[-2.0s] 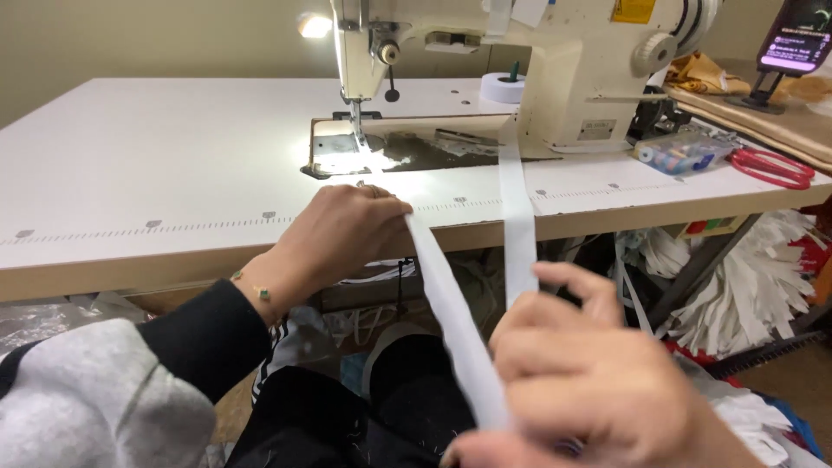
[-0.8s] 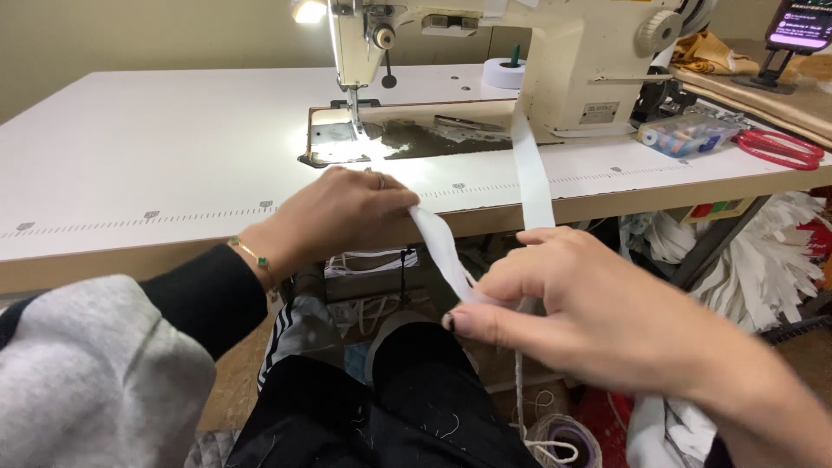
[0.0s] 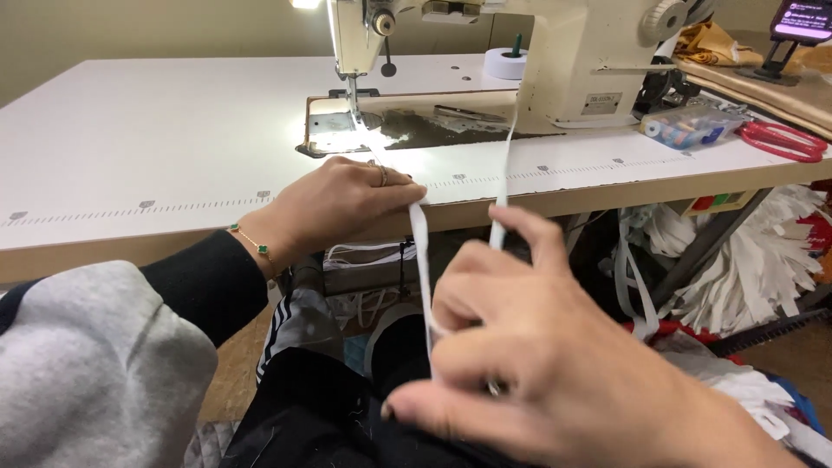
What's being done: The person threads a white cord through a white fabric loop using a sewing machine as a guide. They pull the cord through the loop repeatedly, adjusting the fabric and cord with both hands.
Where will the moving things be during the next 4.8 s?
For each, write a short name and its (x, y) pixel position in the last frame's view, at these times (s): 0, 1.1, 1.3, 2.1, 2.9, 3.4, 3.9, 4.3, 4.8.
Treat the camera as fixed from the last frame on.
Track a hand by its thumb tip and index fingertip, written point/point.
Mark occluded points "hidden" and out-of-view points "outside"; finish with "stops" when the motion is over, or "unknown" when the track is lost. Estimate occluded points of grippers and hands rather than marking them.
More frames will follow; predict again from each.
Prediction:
white fabric strip: (425, 279) (466, 256) (460, 266) (456, 271) (445, 259) (437, 268) (457, 273) (471, 252) (441, 267)
white cord: hidden (519, 392) (520, 403) (505, 423) (463, 410) (480, 417) (536, 418) (523, 367) (439, 383)
left hand: (401, 211)/(425, 191) (399, 201)/(422, 184) (411, 214)/(425, 193) (416, 220)/(431, 196) (409, 227)/(429, 198) (384, 235)/(424, 198) (378, 221)/(422, 204) (400, 225)/(425, 202) (402, 219)/(429, 190)
right hand: (400, 400)/(505, 397) (464, 325)/(560, 341) (459, 344)/(538, 364) (451, 351)/(554, 361) (434, 327)/(504, 373) (433, 349)/(509, 387) (452, 354)/(505, 401) (486, 283)/(477, 355) (429, 359)/(476, 417)

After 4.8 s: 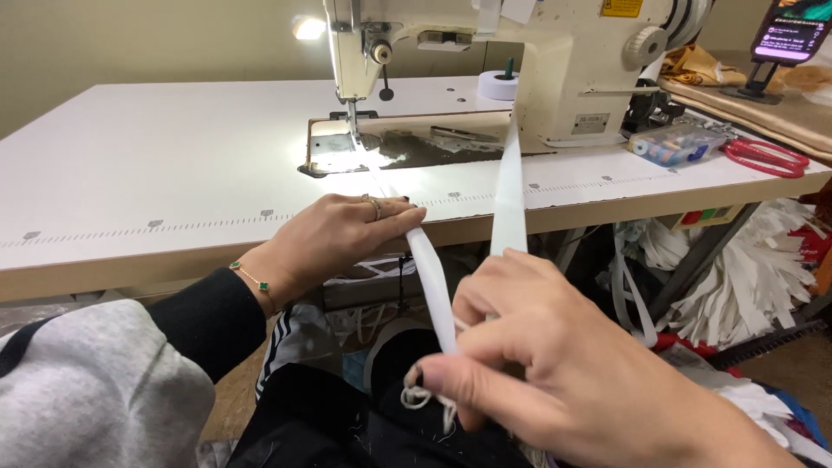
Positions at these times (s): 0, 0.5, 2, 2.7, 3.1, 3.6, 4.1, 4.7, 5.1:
white fabric strip: (435, 286) (442, 294) (438, 284) (452, 264) (453, 272) (448, 287) (455, 280) (456, 290) (451, 292)
white cord: (432, 396) (445, 420) (485, 414) (513, 396) (516, 409) (513, 429) (517, 417) (498, 364) (486, 332)
left hand: (400, 240)/(425, 212) (382, 235)/(424, 227) (402, 244)/(420, 218) (389, 209)/(417, 198) (394, 219)/(414, 210) (398, 231)/(423, 209) (390, 231)/(420, 208) (394, 234)/(422, 207) (398, 238)/(425, 207)
right hand: (421, 374)/(467, 429) (438, 381)/(525, 411) (441, 363)/(509, 382) (458, 326)/(517, 370) (452, 338)/(533, 372) (446, 365)/(521, 387) (458, 352)/(521, 382) (464, 377)/(565, 385) (453, 388)/(546, 397)

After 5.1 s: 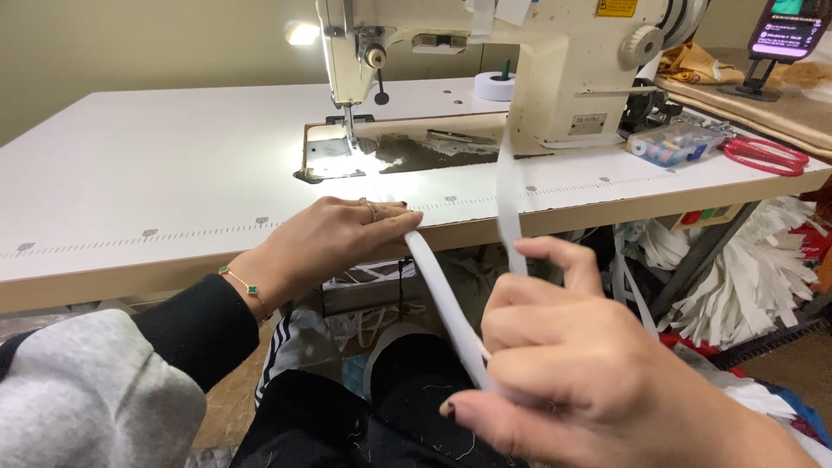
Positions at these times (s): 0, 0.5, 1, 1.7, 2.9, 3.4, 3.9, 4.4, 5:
white fabric strip: (449, 306) (448, 304) (454, 292) (443, 300) (434, 306) (450, 297) (422, 304) (430, 298) (419, 308)
white cord: (484, 351) (477, 344) hidden hidden (463, 363) (482, 329) (464, 328) (446, 327) hidden
left hand: (396, 248)/(423, 217) (407, 248)/(425, 221) (390, 215)/(413, 213) (384, 249)/(418, 215) (398, 237)/(420, 210) (404, 248)/(422, 215) (394, 240)/(412, 223) (361, 236)/(413, 221) (371, 236)/(415, 214)
right hand: (450, 409)/(546, 419) (448, 402)/(542, 410) (467, 381)/(552, 406) (441, 399)/(536, 419) (433, 409)/(521, 419) (445, 383)/(543, 403) (409, 420)/(497, 432) (416, 376)/(503, 393) (407, 407)/(504, 420)

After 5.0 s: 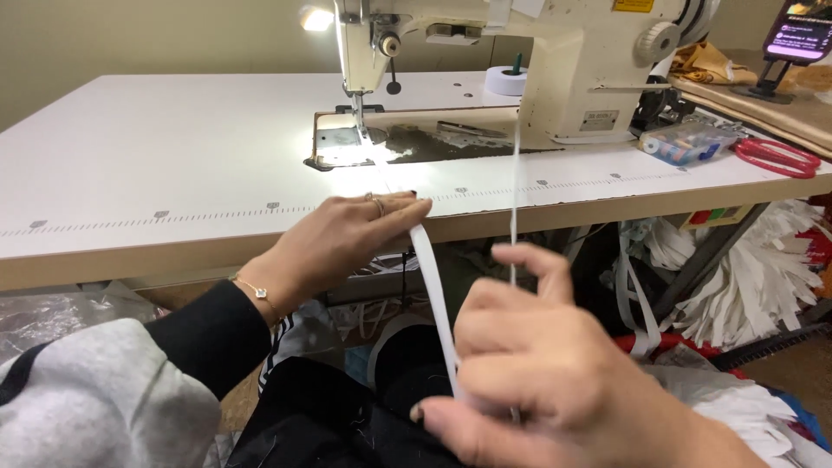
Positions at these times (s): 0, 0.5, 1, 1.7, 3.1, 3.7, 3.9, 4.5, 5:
white fabric strip: (435, 299) (448, 296) (461, 281) (462, 296) (468, 294) (449, 310) (466, 295) (479, 295) (457, 295)
white cord: hidden hidden hidden (500, 331) (516, 331) (508, 337) (506, 338) (525, 334) hidden
left hand: (384, 226)/(430, 204) (387, 220)/(427, 203) (391, 217)/(432, 194) (383, 223)/(435, 194) (407, 218)/(425, 209) (403, 226)/(436, 199) (396, 221)/(438, 201) (406, 225)/(439, 201) (397, 196)/(421, 201)
right hand: (428, 396)/(528, 412) (444, 393)/(536, 406) (461, 374)/(559, 400) (455, 390)/(565, 407) (475, 378)/(587, 395) (440, 431)/(551, 428) (463, 391)/(574, 399) (481, 382)/(598, 396) (456, 405)/(578, 410)

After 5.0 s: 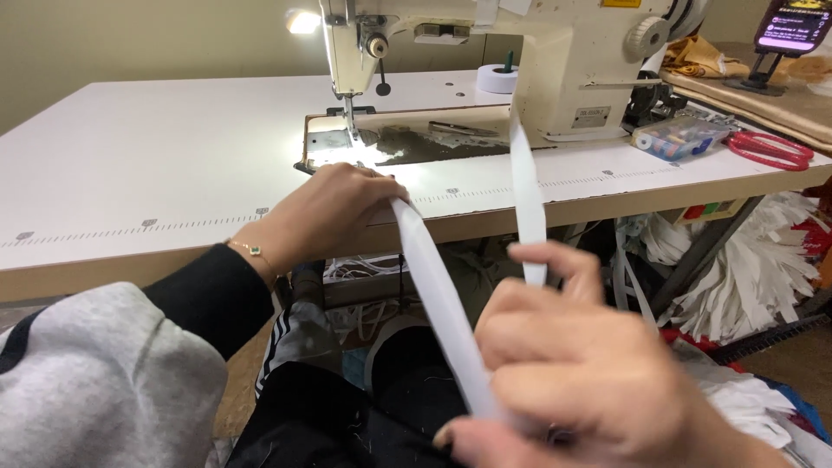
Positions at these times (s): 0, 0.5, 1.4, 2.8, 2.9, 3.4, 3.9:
white fabric strip: (445, 306) (442, 313) (449, 306) (451, 298) (438, 307) (434, 332) (438, 314)
left hand: (385, 204)/(410, 208) (396, 221)/(416, 212) (388, 221)/(413, 215) (383, 204)/(406, 199) (384, 217)/(413, 197) (394, 234)/(412, 212) (385, 222)/(405, 196)
right hand: (437, 424)/(559, 427) (438, 422)/(516, 432) (451, 409)/(557, 424) (456, 402)/(570, 407) (428, 419)/(537, 425) (417, 449)/(537, 443) (434, 422)/(542, 431)

